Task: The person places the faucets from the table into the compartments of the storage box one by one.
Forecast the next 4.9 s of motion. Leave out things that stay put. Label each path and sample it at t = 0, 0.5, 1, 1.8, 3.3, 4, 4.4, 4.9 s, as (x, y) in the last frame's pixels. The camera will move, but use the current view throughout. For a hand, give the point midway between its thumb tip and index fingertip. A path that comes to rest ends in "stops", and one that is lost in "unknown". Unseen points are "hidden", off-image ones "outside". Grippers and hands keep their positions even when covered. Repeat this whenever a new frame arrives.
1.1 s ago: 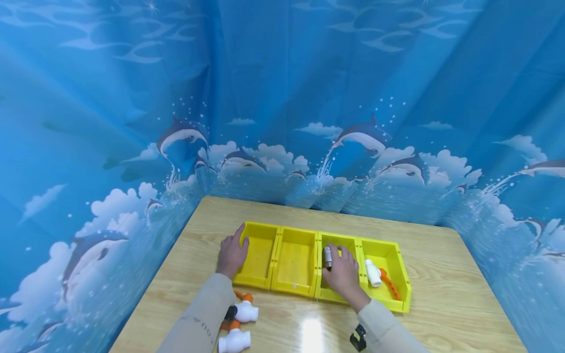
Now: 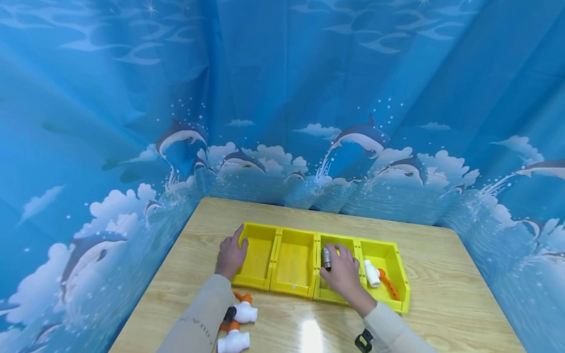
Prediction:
right hand: (323, 256) (330, 259) (342, 260) (359, 264) (393, 263) (398, 267) (398, 263) (391, 254)

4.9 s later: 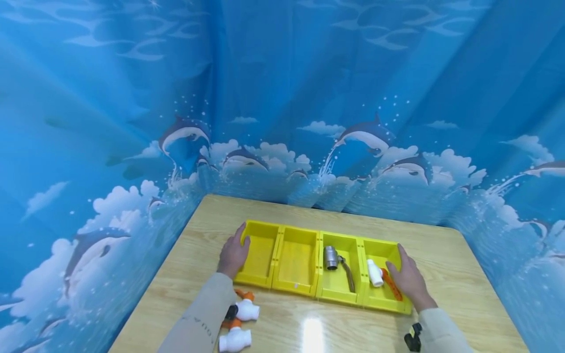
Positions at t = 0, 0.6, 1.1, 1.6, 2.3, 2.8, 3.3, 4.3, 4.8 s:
left hand: (245, 231) (244, 230) (242, 231) (238, 236) (239, 246) (246, 259) (247, 268) (251, 293) (252, 295)

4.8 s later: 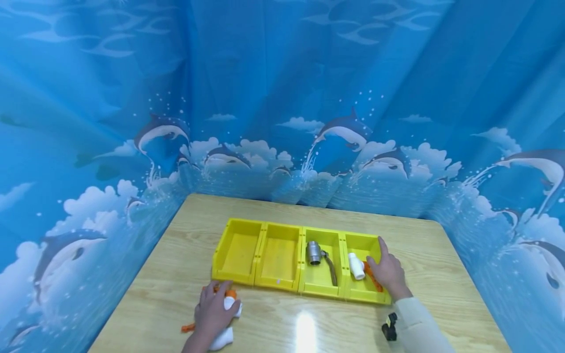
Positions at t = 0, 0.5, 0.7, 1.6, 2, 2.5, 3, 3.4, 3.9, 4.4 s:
white plastic valve with orange handle: (230, 305) (230, 305) (232, 307) (232, 308) (232, 307) (232, 305) (234, 303) (241, 299) (246, 291) (248, 291)
left hand: (234, 293) (244, 303) (244, 306) (238, 311) (238, 312) (240, 308) (242, 306) (249, 299) (259, 289) (257, 280)

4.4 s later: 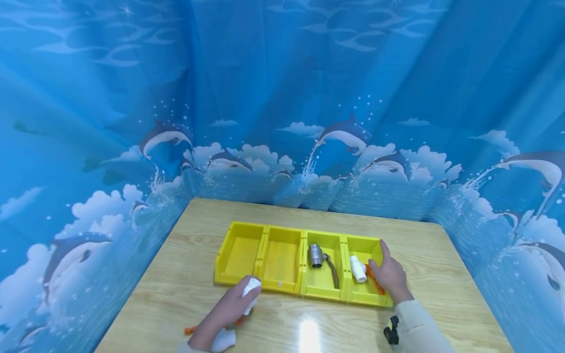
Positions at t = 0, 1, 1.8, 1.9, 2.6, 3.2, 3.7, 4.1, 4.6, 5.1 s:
white plastic valve with orange handle: (251, 293) (257, 303) (256, 296) (256, 296) (254, 297) (255, 298) (255, 293) (255, 291) (261, 292) (261, 289)
left hand: (259, 282) (262, 283) (265, 289) (265, 289) (266, 292) (266, 295) (265, 287) (263, 286) (268, 286) (267, 282)

